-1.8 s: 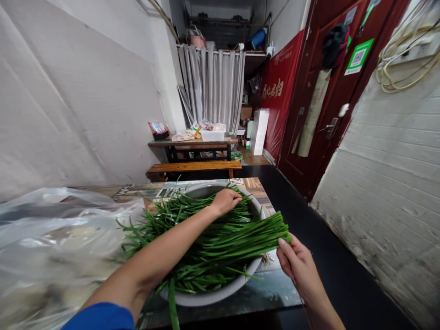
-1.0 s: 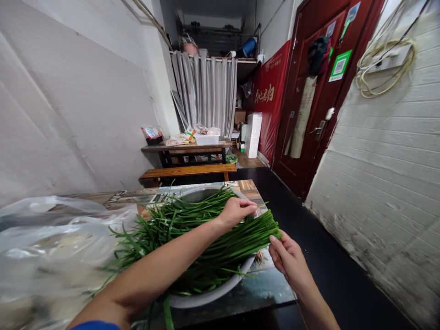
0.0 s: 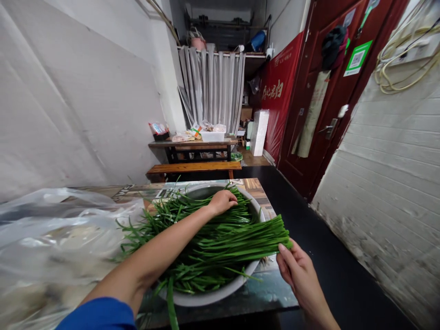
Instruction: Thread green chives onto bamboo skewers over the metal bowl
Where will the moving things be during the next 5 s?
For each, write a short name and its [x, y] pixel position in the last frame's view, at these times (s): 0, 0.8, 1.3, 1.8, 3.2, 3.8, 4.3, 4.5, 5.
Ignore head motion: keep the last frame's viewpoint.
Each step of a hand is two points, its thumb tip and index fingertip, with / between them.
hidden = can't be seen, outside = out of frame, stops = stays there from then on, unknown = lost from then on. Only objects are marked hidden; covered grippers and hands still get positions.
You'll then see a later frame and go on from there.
left hand: [236, 202]/[237, 201] [259, 207]/[260, 206] [262, 211]/[265, 210] [239, 203]/[243, 201] [263, 212]/[264, 211] [263, 212]/[264, 209] [264, 214]/[264, 211] [263, 218]/[265, 215] [239, 210]/[241, 208]
right hand: [279, 245]/[278, 250] [277, 239]/[274, 243] [277, 240]/[274, 240] [277, 243]/[275, 245] stops

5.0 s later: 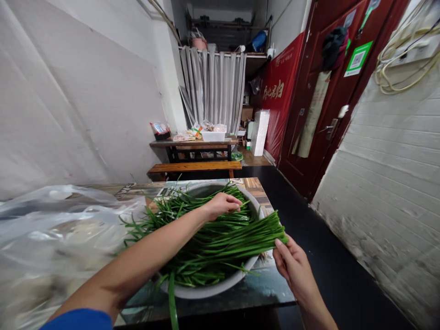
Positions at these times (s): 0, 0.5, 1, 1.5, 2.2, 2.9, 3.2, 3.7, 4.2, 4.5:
left hand: [239, 207]/[241, 206] [233, 202]/[234, 199] [235, 200]/[235, 197] [248, 195]/[248, 197] [262, 210]/[261, 215] [262, 210]/[265, 213] [264, 219]/[270, 219] [234, 201]/[235, 200] [236, 205]/[235, 204] [235, 205]/[234, 204]

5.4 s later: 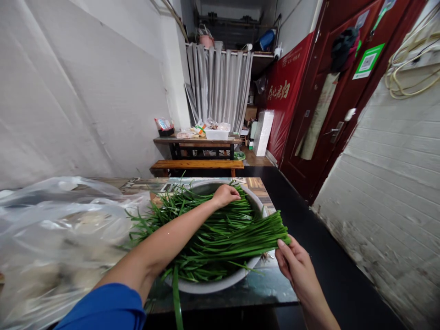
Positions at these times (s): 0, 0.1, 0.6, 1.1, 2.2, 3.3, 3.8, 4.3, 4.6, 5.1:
left hand: [241, 199]/[239, 198] [245, 200]/[244, 199] [265, 211]/[269, 209] [265, 212]/[269, 210] [238, 203]/[240, 203] [235, 193]/[237, 194] [233, 193]/[236, 193] [262, 208]/[264, 208] [267, 212]/[268, 211] [270, 213]/[269, 211]

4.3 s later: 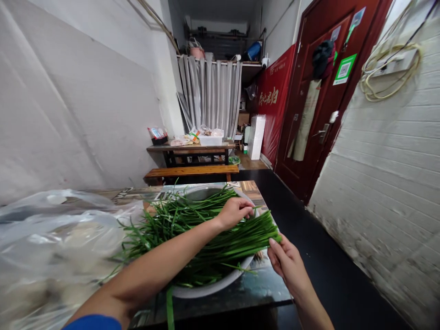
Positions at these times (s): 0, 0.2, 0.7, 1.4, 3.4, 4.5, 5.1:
skewered bunch of green chives: [247, 237] [248, 238] [248, 238] [248, 231] [246, 177] [230, 159] [215, 173]
left hand: [253, 209]/[255, 210] [258, 214]/[259, 213] [260, 214]/[260, 213] [242, 205]/[244, 203] [211, 256]/[230, 247] [202, 219]/[196, 170] [117, 180]/[174, 170]
right hand: [269, 239]/[268, 241] [269, 239]/[267, 240] [270, 240]/[268, 243] [270, 231]/[268, 234] [299, 170]/[295, 170] [276, 174]/[269, 175] [256, 180]/[251, 180]

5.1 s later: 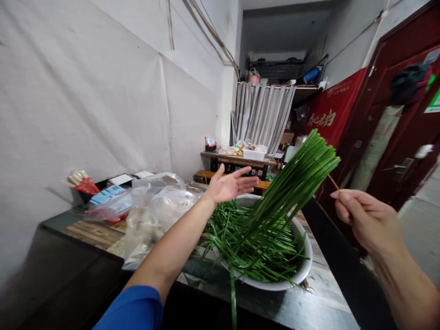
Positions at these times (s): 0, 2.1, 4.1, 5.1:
skewered bunch of green chives: [296, 182] [211, 200] stops
thin bamboo skewer: hidden hidden outside [313, 296]
left hand: [233, 171]/[256, 172] [274, 214]/[270, 213] unknown
right hand: [339, 196]/[329, 196] [303, 256]/[304, 253] outside [325, 299]/[316, 280]

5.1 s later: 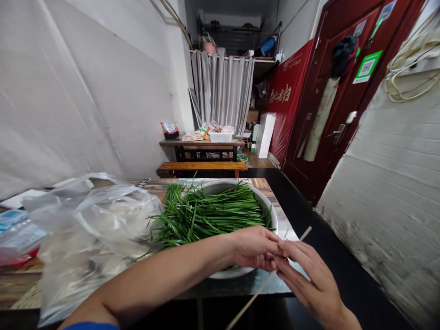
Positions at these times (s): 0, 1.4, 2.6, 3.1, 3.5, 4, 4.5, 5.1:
thin bamboo skewer: [271, 277] [283, 250] [278, 256] [278, 251] [279, 258] [278, 253] stops
single green chive stalk: hidden [233, 210] [233, 215] [245, 226] [252, 236] [249, 233] stops
single green chive stalk: hidden hidden hidden hidden hidden [231, 210] [233, 209] [242, 218]
left hand: [299, 258]/[292, 261] [258, 202]/[258, 203] [257, 207]/[258, 207] [265, 224]/[268, 225] [246, 230]/[248, 228] [256, 202]/[257, 202] [256, 205]/[258, 203] [263, 218]/[268, 218]
right hand: [282, 273]/[273, 262] [274, 229]/[270, 223] [270, 235]/[263, 230] [273, 233]/[267, 231] [275, 235]/[271, 235] [271, 234]/[265, 232] [272, 234]/[266, 232] [274, 232]/[269, 230]

